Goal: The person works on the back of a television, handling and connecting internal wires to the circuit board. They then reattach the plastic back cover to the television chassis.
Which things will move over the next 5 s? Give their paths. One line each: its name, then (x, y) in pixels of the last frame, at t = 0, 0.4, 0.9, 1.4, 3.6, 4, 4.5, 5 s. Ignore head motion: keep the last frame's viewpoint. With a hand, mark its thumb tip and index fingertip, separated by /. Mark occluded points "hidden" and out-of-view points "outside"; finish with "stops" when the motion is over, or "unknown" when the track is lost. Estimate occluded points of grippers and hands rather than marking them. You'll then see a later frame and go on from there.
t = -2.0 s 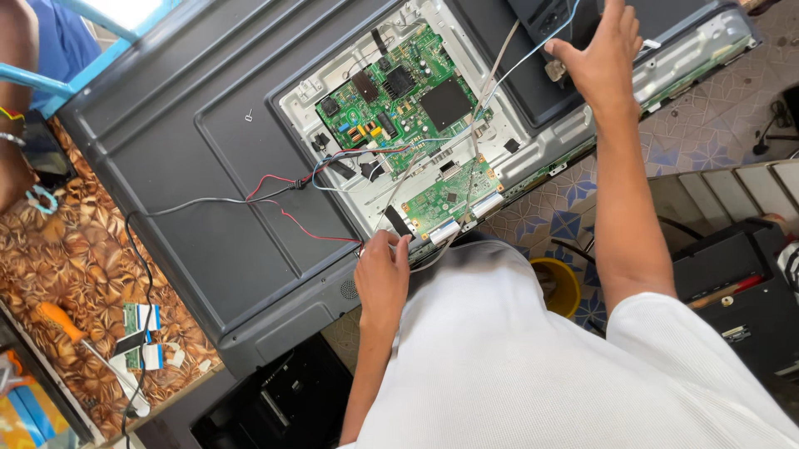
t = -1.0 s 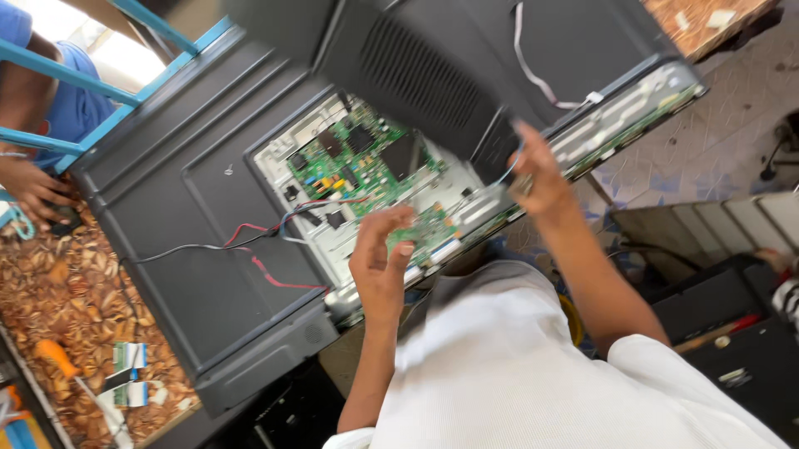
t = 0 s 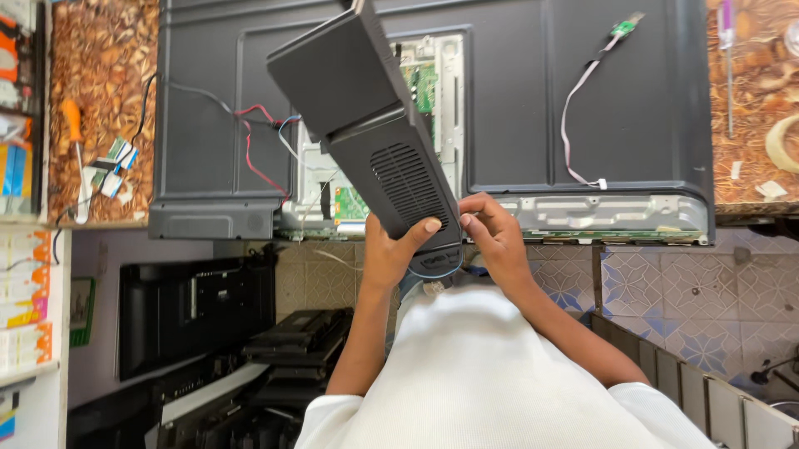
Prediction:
dark grey plastic speaker cover: (368, 131) (340, 135) (331, 151) (328, 191) hidden (576, 222) stops
blue-white and grey wire bunch: (447, 273) (451, 268) (451, 230) (467, 187) (341, 156) (321, 169) (290, 188) (295, 199)
left hand: (439, 227)/(422, 185) (387, 209)/(394, 166) (381, 205)/(377, 180) (324, 212)/(352, 188) (274, 140)/(275, 140) (274, 133)/(277, 135) (280, 179)/(260, 134) (462, 230)/(470, 180)
right hand: (465, 221)/(452, 218) (463, 236)/(460, 238) (464, 246)/(453, 241) (483, 215)/(489, 206) unknown

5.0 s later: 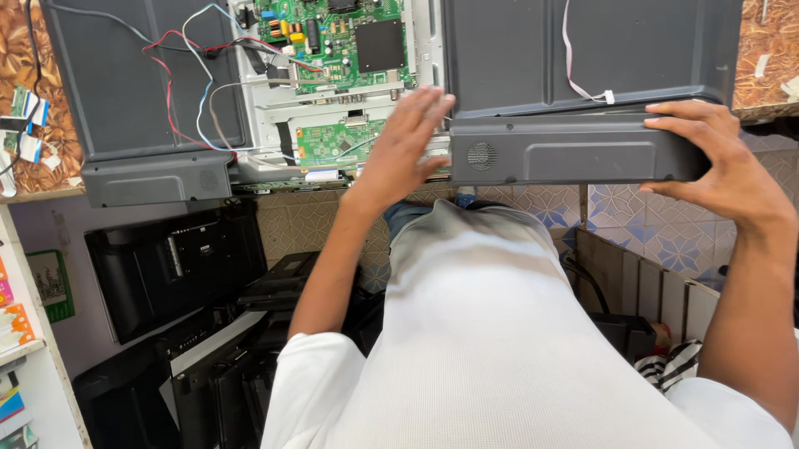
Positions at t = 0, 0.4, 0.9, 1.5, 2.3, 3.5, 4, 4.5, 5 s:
dark grey plastic speaker cover: (581, 148) (584, 142) (573, 147) (570, 148) (603, 149) (618, 141) (618, 142) (616, 141) (614, 148)
blue-white and grey wire bunch: (243, 151) (259, 160) (262, 164) (269, 166) stops
left hand: (446, 167)/(452, 108) (433, 153)/(443, 152) (434, 175)/(434, 160) (429, 163)/(446, 139) (498, 194)/(506, 137) (510, 190)/(536, 120) (510, 191)/(538, 122) (504, 193)/(532, 126) (508, 193)/(533, 135)
right hand: (647, 200)/(649, 131) (649, 194)/(656, 126) (634, 195)/(633, 131) (631, 185)/(638, 124) (648, 179)/(740, 141) (713, 161)/(763, 124) (716, 159)/(766, 122) (711, 161)/(756, 125) (712, 173)/(752, 143)

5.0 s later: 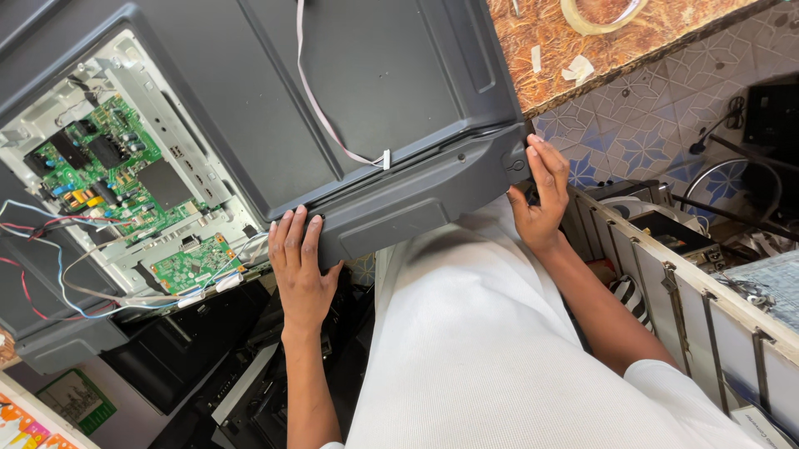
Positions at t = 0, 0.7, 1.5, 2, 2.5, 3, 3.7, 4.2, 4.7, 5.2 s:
dark grey plastic speaker cover: (406, 200) (405, 194) (406, 187) (406, 188) (409, 188) (414, 198) (414, 193) (429, 178) (411, 204) (372, 221)
left hand: (343, 260)/(320, 224) (348, 257)/(316, 214) (356, 258)/(319, 221) (355, 256)/(319, 218) (366, 296)/(399, 283) (333, 259)/(348, 240) (318, 261)/(339, 264) (336, 257)/(347, 256) (329, 280)/(347, 266) (215, 345)/(227, 336)
right hand: (503, 193)/(528, 155) (519, 188)/(526, 147) (525, 190)/(530, 157) (522, 186)/(529, 156) (542, 178)/(522, 185) (532, 179)/(523, 182) (539, 159)/(522, 155) (556, 146)/(557, 133) (436, 230)/(435, 226) (260, 332)/(265, 326)

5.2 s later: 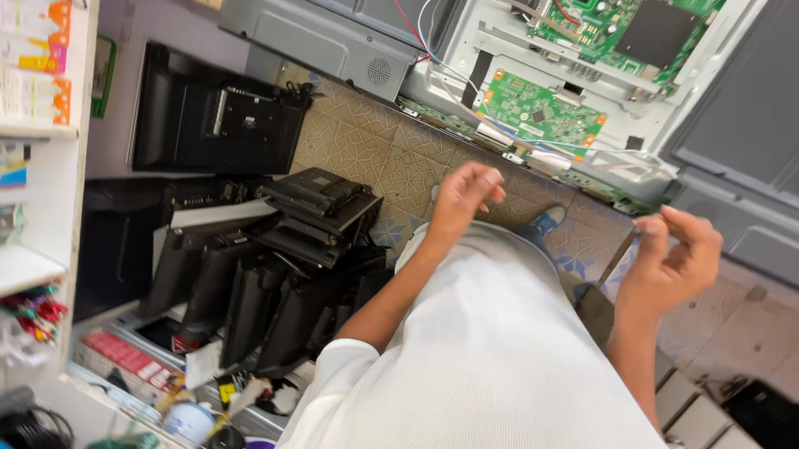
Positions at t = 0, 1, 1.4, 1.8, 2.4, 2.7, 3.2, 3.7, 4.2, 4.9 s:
blue-white and grey wire bunch: (481, 106) (471, 34) (452, 58) (429, 78) outside outside outside outside outside outside
thin red and black wire: (409, 22) outside outside outside outside outside outside outside outside outside
left hand: (496, 183)/(501, 186) outside outside outside (508, 27)/outside outside outside outside outside outside
right hand: (664, 225)/(669, 224) (505, 130)/(520, 106) (469, 119)/(485, 104) (454, 114)/(465, 114) (516, 18)/(528, 15) (633, 23)/(645, 8) (673, 93)/(681, 89) (660, 97)/(668, 92) (647, 109)/(658, 96) (535, 57)/(530, 44)

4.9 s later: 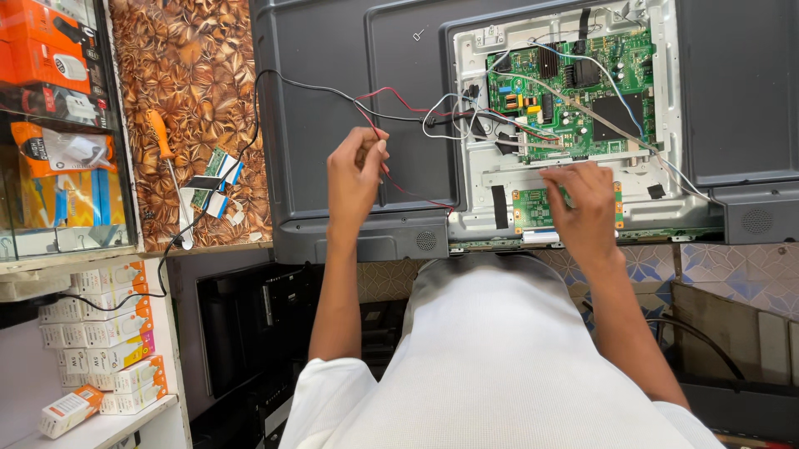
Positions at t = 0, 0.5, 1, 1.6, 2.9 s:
thin red and black wire: (375, 128) (472, 137) (527, 155) (552, 148) (517, 165)
left hand: (384, 154)/(391, 151) (504, 237)/(504, 236) (479, 172)/(465, 113) (498, 152)/(494, 142) (483, 173)/(489, 166)
right hand: (549, 186)/(542, 182) (505, 232)/(500, 197) (567, 156)/(565, 139) (597, 108)/(605, 106) (549, 165)/(534, 149)

